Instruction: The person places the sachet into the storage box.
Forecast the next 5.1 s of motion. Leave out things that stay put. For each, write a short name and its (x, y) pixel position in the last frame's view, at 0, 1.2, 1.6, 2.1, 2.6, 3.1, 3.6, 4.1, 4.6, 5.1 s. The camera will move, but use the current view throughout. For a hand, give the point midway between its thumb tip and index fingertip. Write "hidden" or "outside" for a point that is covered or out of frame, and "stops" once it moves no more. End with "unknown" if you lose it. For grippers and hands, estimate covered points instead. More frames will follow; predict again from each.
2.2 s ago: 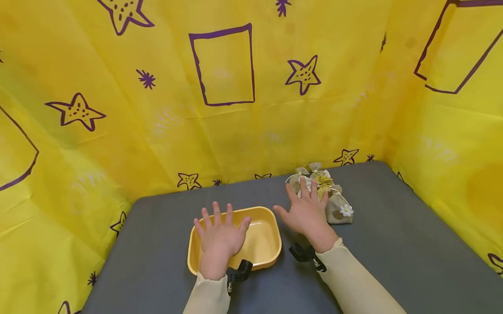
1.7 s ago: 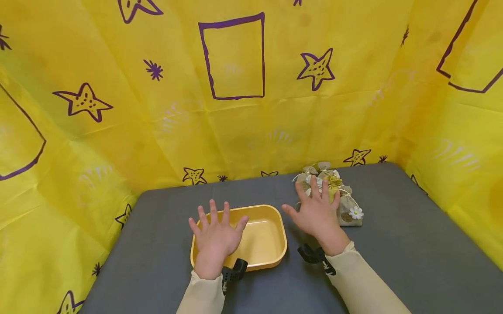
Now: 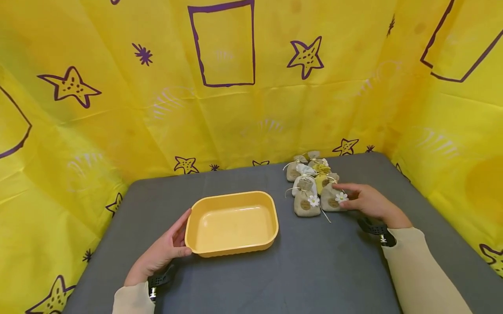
beige burlap sachet with white flower: (333, 198) (344, 186) (341, 183) (326, 175) (288, 167) (250, 180) (224, 200) (218, 206) (211, 210) (218, 205)
right hand: (335, 197) (349, 186) (345, 183) (330, 174) (292, 169) (253, 180) (226, 200) (219, 207) (211, 210) (222, 203)

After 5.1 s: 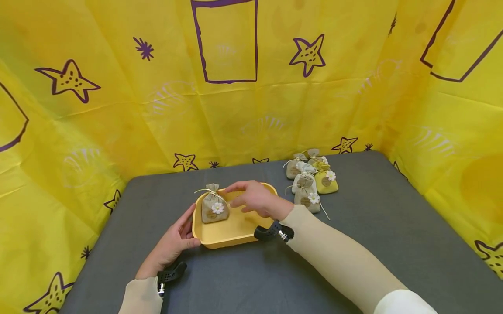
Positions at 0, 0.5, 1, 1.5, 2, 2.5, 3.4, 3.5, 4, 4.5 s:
beige burlap sachet with white flower: (307, 200) (307, 200) (307, 200) (307, 200) (306, 203) (305, 202) (306, 205) (307, 205) (316, 198) (325, 181)
left hand: (195, 222) (198, 218) stops
right hand: (224, 200) (316, 183) (318, 197) (311, 201) (309, 202) (308, 202) (309, 207) (311, 208) (321, 200) (331, 185)

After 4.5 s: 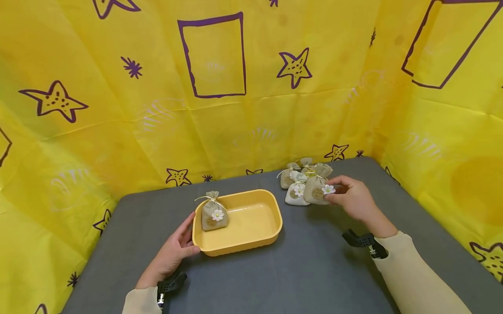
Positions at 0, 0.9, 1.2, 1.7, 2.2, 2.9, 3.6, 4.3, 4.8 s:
beige burlap sachet with white flower: (317, 189) (283, 181) (259, 192) (229, 214) (215, 228) (214, 232) stops
right hand: (323, 192) (288, 185) (264, 196) (234, 218) (219, 230) (217, 234) (215, 237) (283, 188) (327, 183)

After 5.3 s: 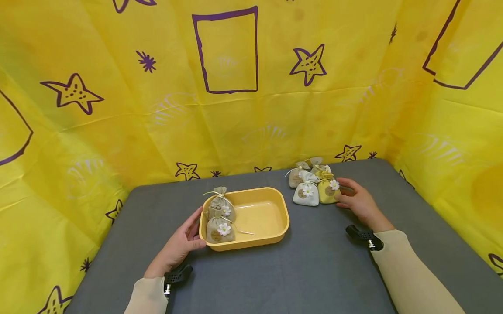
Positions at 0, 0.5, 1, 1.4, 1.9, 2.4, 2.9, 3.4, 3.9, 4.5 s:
yellow sachet with white flower: (329, 191) (328, 193) (329, 194) (329, 194) (330, 196) (337, 191) (340, 183) (322, 181) (289, 181) (275, 188)
right hand: (334, 189) (331, 193) (330, 194) (331, 194) (331, 195) (339, 188) (342, 181) (325, 178) (291, 180) (275, 187)

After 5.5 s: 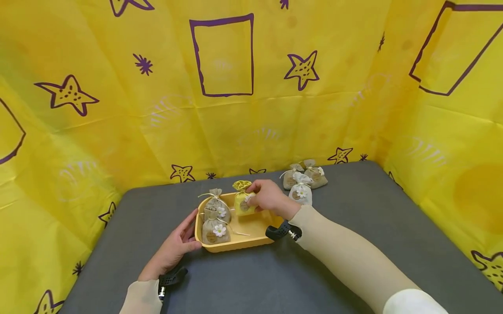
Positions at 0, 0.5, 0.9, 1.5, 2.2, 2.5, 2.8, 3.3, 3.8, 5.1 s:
yellow sachet with white flower: (245, 201) (239, 206) stops
right hand: (243, 200) (241, 204) (237, 208) (243, 201) (306, 179) (311, 181) (309, 190) (306, 193) (299, 195) (299, 198)

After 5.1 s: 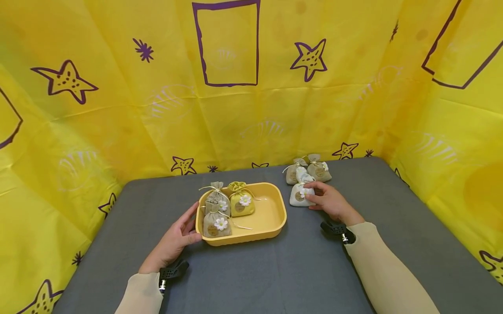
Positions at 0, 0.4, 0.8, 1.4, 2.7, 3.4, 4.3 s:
white sachet with white flower: (302, 194) (302, 197) (302, 196) (303, 190) (259, 198) (243, 214) (240, 218)
right hand: (302, 193) (303, 195) (304, 195) (305, 188) (261, 199) (243, 215) (239, 221)

